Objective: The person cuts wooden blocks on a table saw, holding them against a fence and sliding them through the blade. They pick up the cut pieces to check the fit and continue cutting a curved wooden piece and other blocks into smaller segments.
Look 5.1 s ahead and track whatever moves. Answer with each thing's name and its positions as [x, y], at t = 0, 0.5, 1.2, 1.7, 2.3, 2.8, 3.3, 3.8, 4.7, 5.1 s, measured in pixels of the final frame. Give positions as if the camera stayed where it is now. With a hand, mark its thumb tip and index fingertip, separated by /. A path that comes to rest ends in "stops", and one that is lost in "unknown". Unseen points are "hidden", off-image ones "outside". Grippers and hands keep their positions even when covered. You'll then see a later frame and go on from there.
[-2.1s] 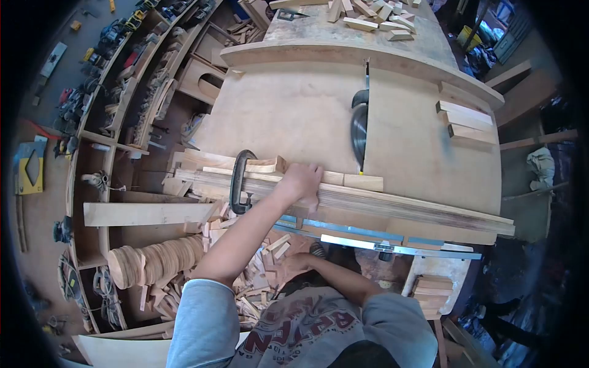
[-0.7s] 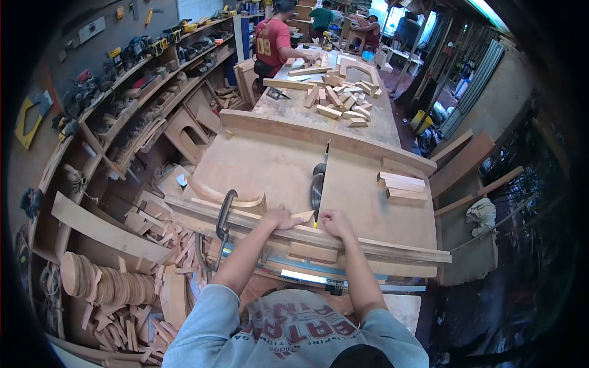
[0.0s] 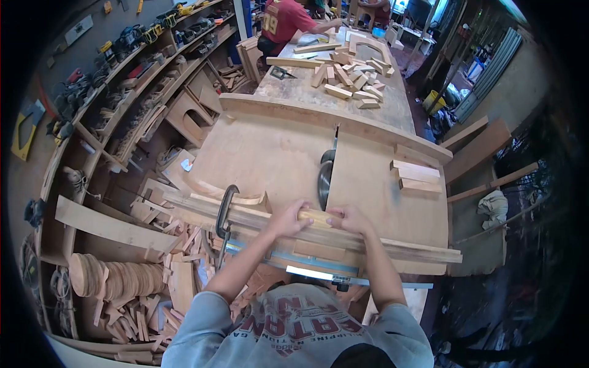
short wooden block: [318, 219] [361, 68] hidden hidden hidden hidden hidden hidden hidden hidden
short wooden block: [420, 186] [420, 186] [418, 181] [418, 185] [399, 196] [388, 218] [371, 231] [342, 223] [334, 221] [333, 221]
left hand: [313, 221]/[309, 207] [303, 204]/[297, 191] [309, 206]/[308, 197] [308, 206]/[306, 198] [310, 209]/[306, 204] [314, 214]/[306, 218] [310, 215]/[304, 218] [293, 242]/[294, 235] [278, 261]/[277, 258] [258, 255]/[269, 255]
right hand: [331, 214]/[329, 210] [370, 89]/[365, 91] [422, 185]/[420, 178] [414, 189]/[413, 179] [408, 188]/[406, 179] [419, 218]/[419, 207] [392, 236]/[389, 226] [368, 229]/[362, 221] [360, 227]/[355, 219] [362, 227]/[355, 218]

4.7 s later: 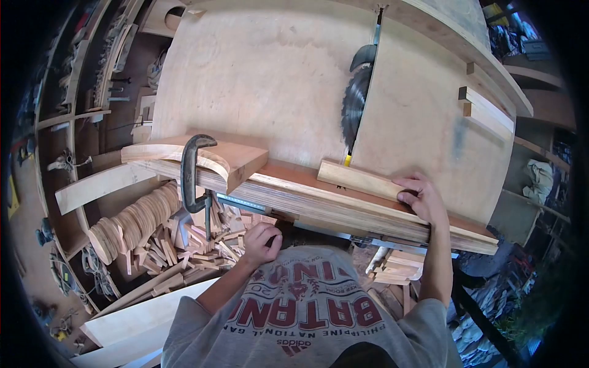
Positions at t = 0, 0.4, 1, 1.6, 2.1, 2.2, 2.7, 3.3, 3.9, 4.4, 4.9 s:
plywood crosscut sled with clamped curved stop: [331, 101] [331, 101] [331, 101] [331, 101] [340, 79] [340, 73] [343, 45] [354, 41] [332, 108] stops
short wooden block: [364, 181] [364, 181] [359, 183] [359, 184] [367, 160] [369, 155] [376, 116] [383, 110] [362, 205] [365, 201] [361, 196]
small wooden wedge: hidden hidden hidden hidden hidden hidden hidden hidden hidden [320, 188] [79, 193]
left hand: [279, 233]/[277, 231] [263, 188]/[276, 187] [274, 180]/[286, 179] [259, 236]/[242, 216] [257, 153]/[219, 129] [259, 142]/[222, 118] [273, 85]/[237, 57] [261, 188]/[276, 183] [282, 275]/[278, 270] [318, 189]/[320, 183] [105, 213]/[86, 195]
right hand: [401, 196]/[396, 180] [403, 195]/[396, 178] [379, 237]/[383, 187] [389, 234]/[381, 195] [399, 214]/[389, 172] [402, 208]/[391, 166] [416, 169]/[403, 128] [416, 153]/[413, 115] [376, 240]/[385, 217] [399, 212]/[403, 199] [396, 215]/[394, 199]

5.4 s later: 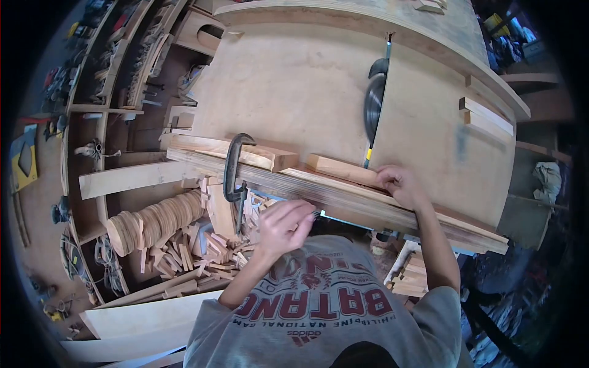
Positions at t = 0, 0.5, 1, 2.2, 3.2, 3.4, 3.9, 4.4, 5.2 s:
plywood crosscut sled with clamped curved stop: [354, 103] [354, 103] [354, 103] [354, 103] [354, 103] [357, 103] [358, 98] [365, 72] [376, 54]
short wooden block: [344, 170] [354, 172] [351, 175] [349, 178] [348, 179] [347, 180] [348, 167] [362, 127] [372, 93]
left hand: [308, 211]/[310, 206] [350, 180]/[339, 154] [315, 203]/[330, 158] [310, 201]/[319, 169] [308, 202]/[316, 169] [306, 203]/[311, 174] [309, 189]/[312, 165] [319, 147]/[322, 123] [332, 115]/[341, 87]
right hand: [389, 186]/[380, 179] [402, 187]/[387, 177] [384, 200]/[378, 187] [296, 208]/[291, 211] [333, 250]/[332, 237] [401, 228]/[423, 212] [406, 212]/[427, 194] [420, 175]/[439, 156] [323, 229]/[322, 222]

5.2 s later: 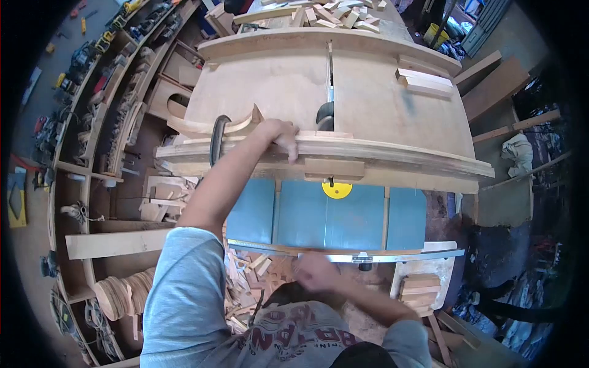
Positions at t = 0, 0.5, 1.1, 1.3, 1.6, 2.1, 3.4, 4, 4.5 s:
plywood crosscut sled with clamped curved stop: [322, 99] [322, 97] [314, 128] [306, 158] [316, 149] stops
short wooden block: [319, 134] [320, 134] [312, 177] [306, 221] [318, 214] [330, 213] [330, 177] hidden hidden
short wooden block: [428, 86] [428, 86] [428, 86] [428, 86] [428, 86] [428, 86] [428, 86] [428, 86] [446, 129]
left hand: [288, 161]/[293, 136] [290, 161]/[291, 136] [293, 203]/[281, 175] [295, 247]/[277, 219] [300, 211]/[291, 199] [292, 211]/[293, 199] [307, 199]/[308, 196] [312, 206]/[311, 201] [320, 202]/[316, 196]
right hand: [302, 268]/[299, 262] [272, 269]/[273, 263] [320, 289]/[318, 282] [359, 247]/[359, 244] [347, 209]/[350, 204] [348, 212]/[343, 203] [337, 168]/[326, 173] [345, 129]/[342, 127] [429, 138]/[430, 124]

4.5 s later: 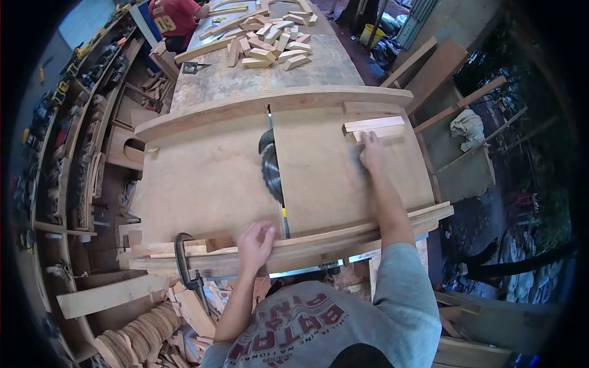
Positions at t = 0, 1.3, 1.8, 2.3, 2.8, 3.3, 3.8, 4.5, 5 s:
short wooden block: [379, 133] [322, 206] [320, 219] [308, 228] [305, 230] [303, 230] stops
left hand: [272, 226]/[269, 222] [260, 228]/[259, 224] [255, 229]/[255, 224] [250, 230]/[252, 226] [252, 228]/[253, 225] [250, 229]/[251, 226] [256, 292]/[255, 290] [237, 258]/[247, 251] [244, 272]/[251, 269]
right hand: [366, 144]/[364, 132] [343, 207]/[337, 195] [336, 210]/[332, 212] [328, 218]/[323, 212] [324, 218]/[319, 214] [323, 219]/[318, 214] [327, 247]/[316, 216] [333, 248]/[318, 227] [334, 251]/[318, 228]

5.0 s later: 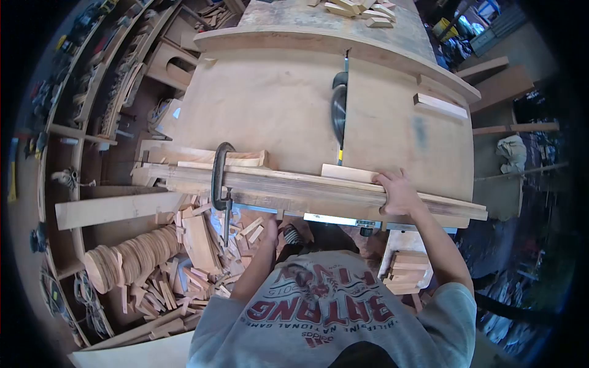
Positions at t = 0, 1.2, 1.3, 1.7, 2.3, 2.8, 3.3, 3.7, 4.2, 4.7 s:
plywood crosscut sled with clamped curved stop: [324, 115] [324, 115] [324, 115] [327, 113] [328, 84] [328, 68] [328, 76] [326, 115] [318, 117] [318, 117]
short wooden block: [354, 175] [353, 174] [354, 175] [353, 172] [356, 127] [358, 103] [359, 119] [359, 179] [366, 179] [373, 207]
left hand: [273, 208]/[280, 207] [278, 217]/[276, 213] [276, 217]/[265, 208] [265, 164]/[241, 146] [283, 101]/[265, 87] [294, 76]/[272, 63] [291, 97]/[270, 88] [296, 212]/[283, 197] [313, 193]/[310, 181] [318, 223]/[321, 191]
right hand: [385, 209]/[376, 179] [385, 209]/[376, 179] [385, 209]/[376, 180] [385, 204]/[375, 177] [391, 157]/[379, 132] [392, 132]/[380, 110] [392, 149]/[381, 127] [380, 195]/[382, 171] [395, 184]/[387, 174] [409, 218]/[409, 195]

